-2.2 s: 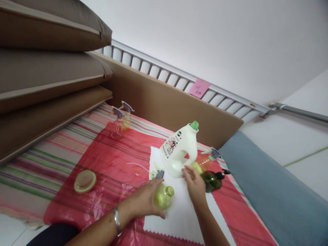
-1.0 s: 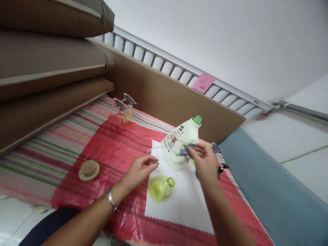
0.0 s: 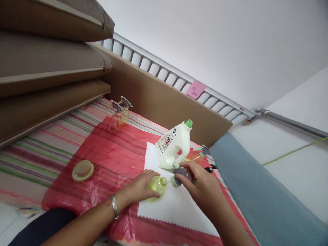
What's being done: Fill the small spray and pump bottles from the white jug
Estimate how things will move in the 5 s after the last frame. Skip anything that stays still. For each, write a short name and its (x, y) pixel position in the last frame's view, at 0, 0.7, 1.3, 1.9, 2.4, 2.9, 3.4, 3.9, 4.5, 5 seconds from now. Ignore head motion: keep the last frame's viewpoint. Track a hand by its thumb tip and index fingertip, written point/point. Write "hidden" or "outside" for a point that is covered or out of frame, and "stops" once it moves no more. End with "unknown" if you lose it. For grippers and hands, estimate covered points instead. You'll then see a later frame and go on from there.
grey and green spray head with tube: (180, 174) (168, 172) (167, 172) (168, 173) (166, 172) stops
left hand: (161, 197)/(162, 176) (160, 196)/(161, 175) (162, 196)/(165, 178) (161, 195)/(161, 176) (168, 189)/(162, 177) (168, 187)/(164, 177) (169, 185)/(171, 184) (169, 189)/(168, 183) (170, 189)/(170, 180) (169, 188)/(166, 176)
right hand: (179, 173)/(180, 168) (168, 173)/(171, 175) (166, 174)/(168, 176) (167, 175)/(170, 180) (165, 174)/(169, 180) stops

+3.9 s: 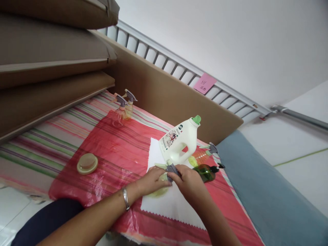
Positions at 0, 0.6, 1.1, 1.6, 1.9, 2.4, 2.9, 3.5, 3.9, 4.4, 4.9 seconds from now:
round yellow-green spray bottle: (160, 187) (161, 186) (161, 184) (157, 185) (159, 184) (214, 193) (210, 191) stops
grey and green spray head with tube: (172, 170) (171, 170) (170, 170) (171, 169) (177, 170) (238, 185) (233, 183) hidden hidden hidden (232, 185)
clear pink spray bottle: (120, 115) (120, 115) (120, 115) (120, 115) (120, 115) (120, 115) (120, 115) (120, 115) (119, 113) (132, 121) (174, 191)
grey and pink spray head with tube: (120, 100) (120, 100) (120, 100) (120, 100) (120, 100) (120, 100) (120, 100) (120, 100) (120, 100) (140, 107) (188, 172)
left hand: (174, 186)/(173, 179) (176, 186)/(176, 177) (174, 185)/(171, 173) (170, 183)/(173, 178) (169, 184)/(172, 172) (160, 170)/(162, 163) (160, 168)/(161, 162) (156, 162)/(157, 157) (157, 161)/(157, 155) (160, 166)/(160, 159) (166, 190)/(168, 189)
right hand: (170, 171)/(173, 177) (169, 171)/(172, 176) (170, 172)/(172, 176) (170, 172)/(172, 175) (177, 172)/(179, 177) (237, 186)/(236, 188) (237, 188)/(231, 187) (170, 136)/(168, 136) (121, 100)/(124, 95) (139, 111)/(140, 113) (192, 177)/(179, 169)

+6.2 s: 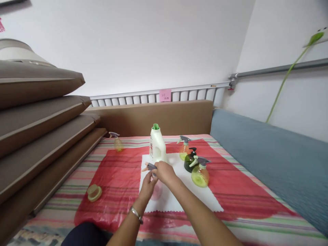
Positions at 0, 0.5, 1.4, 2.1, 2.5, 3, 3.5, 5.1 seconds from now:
clear pink spray bottle: (156, 189) (157, 190) (156, 190) (156, 189) (156, 190) (157, 187) (154, 186) (150, 198)
grey and pink spray head with tube: (151, 167) (152, 169) (151, 170) (151, 169) (151, 169) (151, 169) (174, 144) (137, 175)
left hand: (159, 176)/(159, 172) (158, 175)/(156, 170) (158, 178)/(156, 171) (157, 178)/(157, 172) (158, 176)/(157, 171) (160, 183)/(155, 175) (157, 188)/(151, 177) (147, 199)/(143, 187)
right hand: (153, 172)/(155, 171) (152, 172)/(155, 171) (154, 173)/(154, 174) (153, 173)/(154, 174) (152, 173)/(154, 174) (152, 172)/(154, 174) (170, 148)/(170, 146) (156, 146)/(161, 146)

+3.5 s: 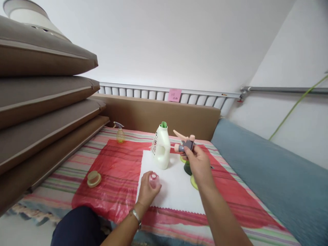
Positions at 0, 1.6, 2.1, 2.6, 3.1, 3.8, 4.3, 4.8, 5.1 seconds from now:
clear pink spray bottle: (154, 182) (147, 190) (147, 191) (149, 192) (151, 192) (153, 192) stops
grey and pink spray head with tube: (187, 145) (138, 168) stops
white jug with green spout: (161, 146) (159, 145) (190, 177) (191, 200) (193, 200) (194, 197) (195, 194) stops
left hand: (158, 184)/(153, 172) (147, 193)/(144, 181) (148, 195)/(145, 181) (151, 195)/(149, 181) (154, 196)/(151, 180) (156, 198)/(154, 181) stops
right hand: (183, 148)/(181, 146) (162, 143)/(165, 145) (198, 159)/(198, 163) (202, 205)/(199, 191) (201, 200)/(199, 187) unknown

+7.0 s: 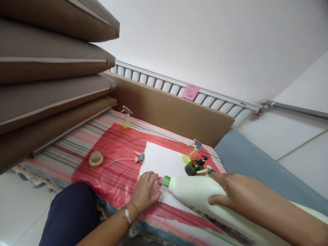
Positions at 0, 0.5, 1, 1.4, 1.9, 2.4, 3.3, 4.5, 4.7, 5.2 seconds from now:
clear pink spray bottle: (156, 187) (156, 187) (156, 187) (156, 187) (156, 186) (151, 182) (155, 184) (140, 163) (142, 165) (147, 171)
grey and pink spray head with tube: (140, 158) (140, 158) (140, 158) (140, 158) (140, 158) (140, 158) (140, 158) (142, 157) (146, 151) (188, 148)
white jug with green spout: (214, 204) (213, 204) (213, 204) (213, 203) (213, 204) (206, 207) (163, 142) stops
left hand: (158, 192)/(159, 176) (158, 192)/(159, 176) (158, 192)/(159, 176) (158, 192)/(159, 176) (158, 192)/(159, 176) (153, 188)/(152, 171) (153, 191)/(155, 173) (142, 171)/(140, 152) (144, 175)/(142, 154) (148, 181)/(148, 163)

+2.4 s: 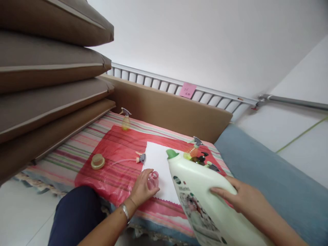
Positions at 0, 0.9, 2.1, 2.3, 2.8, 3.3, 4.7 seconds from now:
clear pink spray bottle: (153, 180) (157, 182) (142, 162) (143, 165) (148, 171) stops
grey and pink spray head with tube: (141, 158) (141, 158) (144, 157) (147, 151) (187, 145) (167, 155) (150, 157)
white jug with green spout: (208, 202) (163, 141) stops
left hand: (156, 186)/(153, 170) (155, 190)/(157, 172) (144, 170)/(141, 152) (145, 174)/(142, 154) (150, 180)/(149, 162) (152, 183)/(151, 164) (153, 184)/(151, 164)
right hand: (210, 185)/(213, 185) (169, 142)/(171, 145) (142, 155)/(144, 155) (144, 151)/(148, 148) (181, 142)/(195, 138) (164, 156)/(170, 149) (149, 157)/(148, 155)

